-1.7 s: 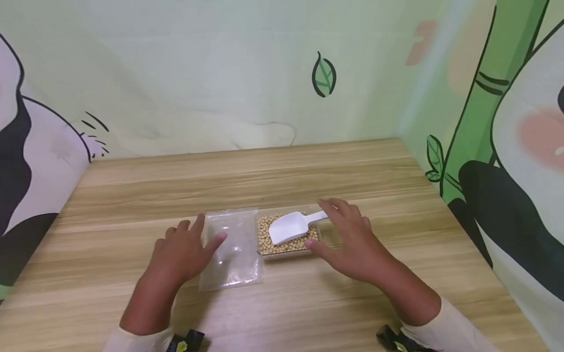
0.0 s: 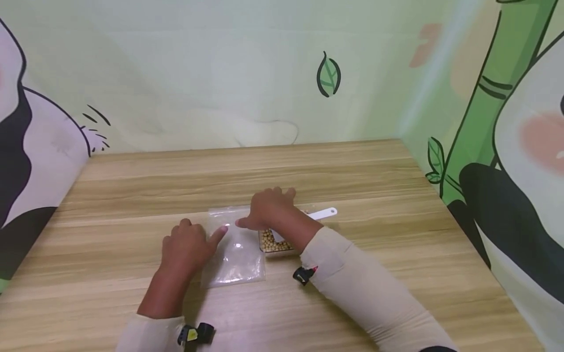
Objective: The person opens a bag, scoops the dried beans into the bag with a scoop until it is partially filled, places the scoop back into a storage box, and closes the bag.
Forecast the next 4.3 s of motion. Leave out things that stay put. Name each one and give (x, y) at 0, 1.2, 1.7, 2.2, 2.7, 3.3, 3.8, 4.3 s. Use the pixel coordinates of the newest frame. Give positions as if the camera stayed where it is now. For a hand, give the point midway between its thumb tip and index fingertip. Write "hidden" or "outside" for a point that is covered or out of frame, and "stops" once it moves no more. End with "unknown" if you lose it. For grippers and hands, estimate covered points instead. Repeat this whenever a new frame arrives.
clear plastic zip bag: (234, 247) (232, 245) (226, 234) (218, 223) (216, 226) (224, 233) (235, 240) (234, 246)
left hand: (216, 232) (216, 227) (205, 214) (198, 205) (198, 200) (208, 198) (212, 206) (224, 230)
right hand: (249, 216) (245, 214) (243, 206) (240, 196) (237, 206) (240, 219) (245, 235) (247, 261)

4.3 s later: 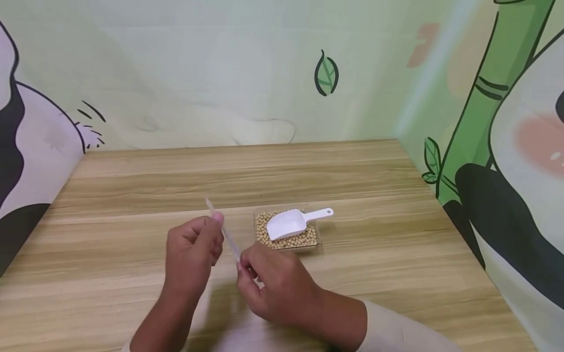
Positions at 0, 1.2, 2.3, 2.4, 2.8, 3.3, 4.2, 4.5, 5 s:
clear plastic zip bag: (229, 244) (243, 258) (247, 259) (247, 259) (248, 259) (246, 244) (239, 245) (240, 243) (244, 233)
left hand: (219, 229) (237, 240) (237, 247) (238, 247) (239, 248) (222, 241) (231, 240) (234, 237) (246, 219)
right hand: (242, 259) (243, 251) (258, 253) (259, 252) (267, 251) unknown

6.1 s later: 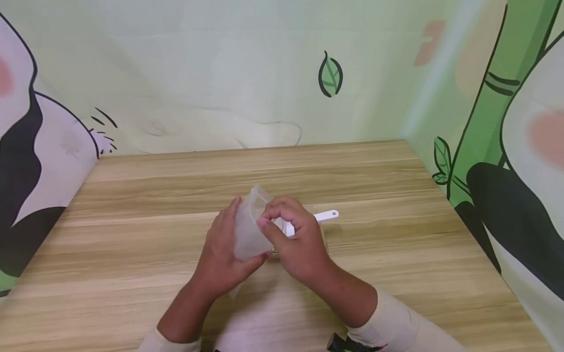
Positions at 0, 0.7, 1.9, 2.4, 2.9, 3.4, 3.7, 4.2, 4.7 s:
white plastic scoop: (289, 228) (289, 228) (289, 228) (289, 228) (298, 224) (302, 222) (303, 222) (316, 214) (318, 218)
right hand: (258, 219) (275, 206) (306, 201) (333, 199) (317, 209) (316, 209) (317, 209) (326, 205) (322, 210)

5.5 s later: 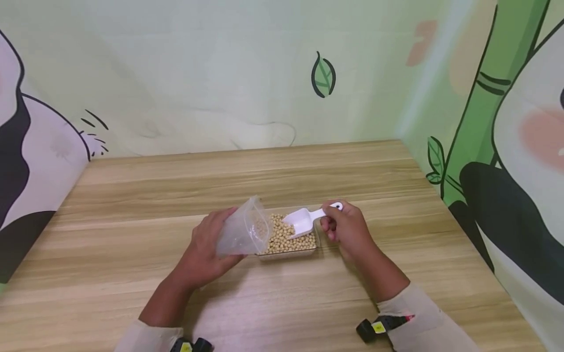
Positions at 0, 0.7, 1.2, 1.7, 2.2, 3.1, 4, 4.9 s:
white plastic scoop: (302, 221) (301, 217) (298, 211) (283, 219) (286, 217) (306, 213) (299, 222) (294, 223)
right hand: (317, 207) (323, 204) (323, 199) (305, 207) (308, 207) (320, 203) (309, 209) (314, 213)

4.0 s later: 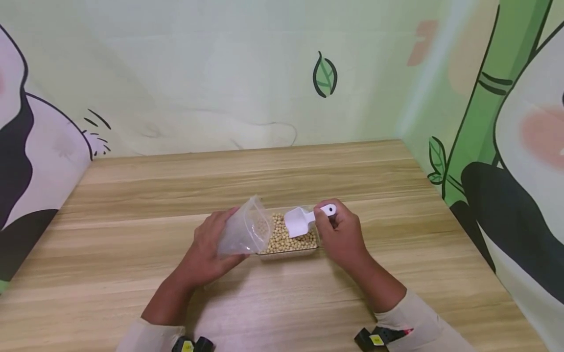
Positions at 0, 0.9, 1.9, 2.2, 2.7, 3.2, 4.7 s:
white plastic scoop: (300, 221) (295, 223) (303, 211) (292, 213) (284, 218) (286, 217) (307, 222)
right hand: (310, 209) (316, 213) (327, 201) (318, 201) (308, 205) (306, 207) (313, 209)

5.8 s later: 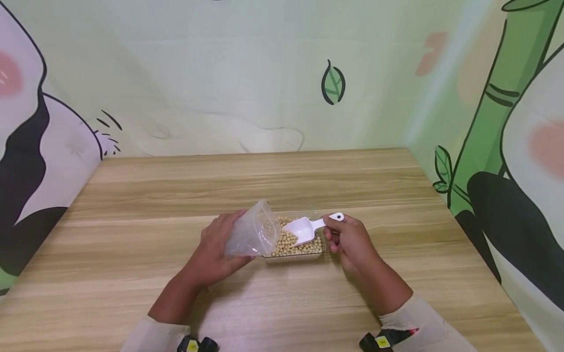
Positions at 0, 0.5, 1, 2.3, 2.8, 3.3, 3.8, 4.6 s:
white plastic scoop: (302, 230) (301, 231) (300, 230) (292, 220) (291, 221) (292, 221) (313, 220) (317, 233)
right hand: (317, 216) (318, 217) (324, 217) (315, 210) (312, 212) (313, 210) (328, 207) (317, 224)

